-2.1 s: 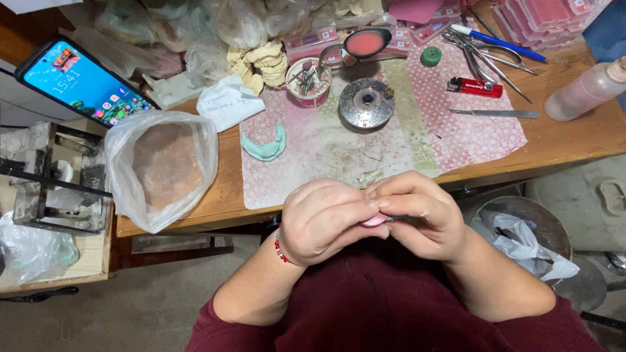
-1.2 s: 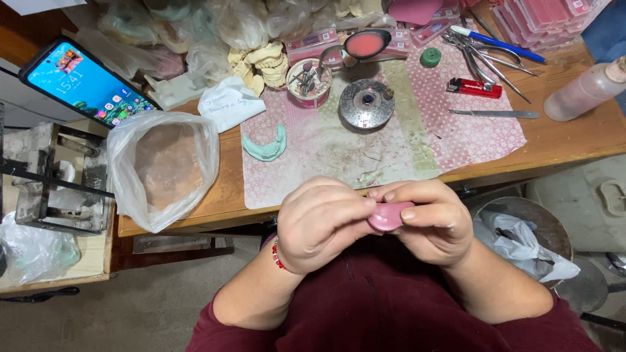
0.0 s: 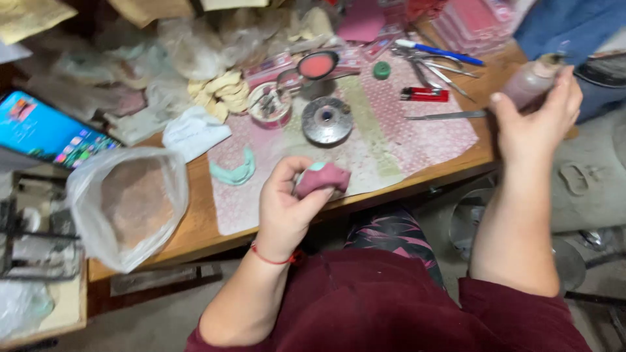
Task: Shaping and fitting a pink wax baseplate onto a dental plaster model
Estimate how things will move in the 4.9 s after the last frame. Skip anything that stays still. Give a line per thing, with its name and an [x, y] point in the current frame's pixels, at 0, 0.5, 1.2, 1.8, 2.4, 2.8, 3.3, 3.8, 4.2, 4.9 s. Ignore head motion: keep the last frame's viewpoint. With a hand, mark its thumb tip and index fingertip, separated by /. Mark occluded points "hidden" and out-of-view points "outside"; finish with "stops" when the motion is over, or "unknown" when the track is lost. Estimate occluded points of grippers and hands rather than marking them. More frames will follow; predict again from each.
green dental model with pink wax baseplate: [322, 180] [305, 174] [304, 176] [296, 164] [303, 171] [315, 169] [316, 170] [321, 177] [321, 182] [321, 187]
translucent plastic alcohol torch bottle: [528, 85] [380, 178] [347, 196] [357, 194] [535, 85] [525, 91] stops
metal scalpel: [447, 115] [447, 115] [447, 115] [447, 115] [447, 115] [443, 114] [429, 135] [412, 161] [395, 187] [388, 185]
left hand: [330, 189]/[314, 167] [304, 181]/[298, 163] [302, 176]/[290, 168] [297, 174]/[273, 158] [302, 183]/[287, 162] [315, 178]/[305, 158] [323, 175]/[314, 159] [314, 190]/[321, 166] [329, 189]/[324, 166] [332, 195]/[330, 172]
right hand: [494, 100]/[569, 67] [372, 201]/[384, 160] [341, 215]/[349, 171] [349, 211]/[356, 174] [512, 98]/[537, 80] [452, 117]/[447, 115] [454, 125]/[443, 109] [457, 136]/[433, 139] [362, 199]/[369, 186] [352, 196]/[369, 192]

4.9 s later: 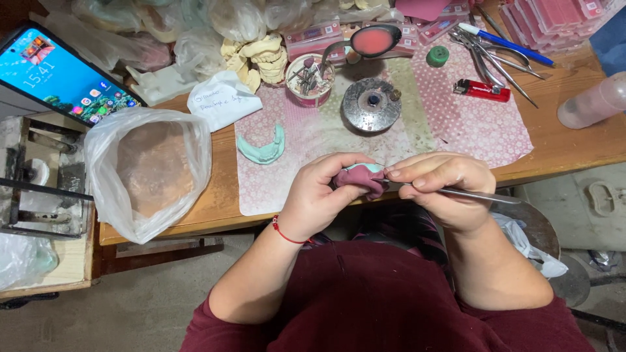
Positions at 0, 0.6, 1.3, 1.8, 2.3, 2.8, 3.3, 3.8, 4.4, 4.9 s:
green dental model with pink wax baseplate: [359, 178] [359, 181] [351, 172] [351, 172] [353, 171] [351, 174] [345, 169] [339, 167] [338, 176] [339, 180]
metal scalpel: [450, 191] [448, 195] [434, 210] [436, 210] [445, 208] [438, 202] [429, 208] [422, 216] [425, 235] [431, 244]
left hand: [370, 189]/[372, 163] [377, 196]/[374, 171] [362, 184]/[352, 160] [358, 180]/[346, 161] [365, 182]/[358, 157] [365, 187]/[358, 161] [350, 177]/[339, 151] [342, 172]/[329, 153] [335, 179]/[328, 160] [336, 181]/[331, 163]
right hand: [396, 194]/[416, 193] [396, 192]/[413, 191] [388, 194]/[406, 195] [386, 192]/[403, 193] [389, 196]/[412, 197] [387, 195]/[406, 197] [382, 190]/[401, 194] [383, 197]/[402, 202] [392, 217]/[412, 217] [395, 227]/[413, 226]

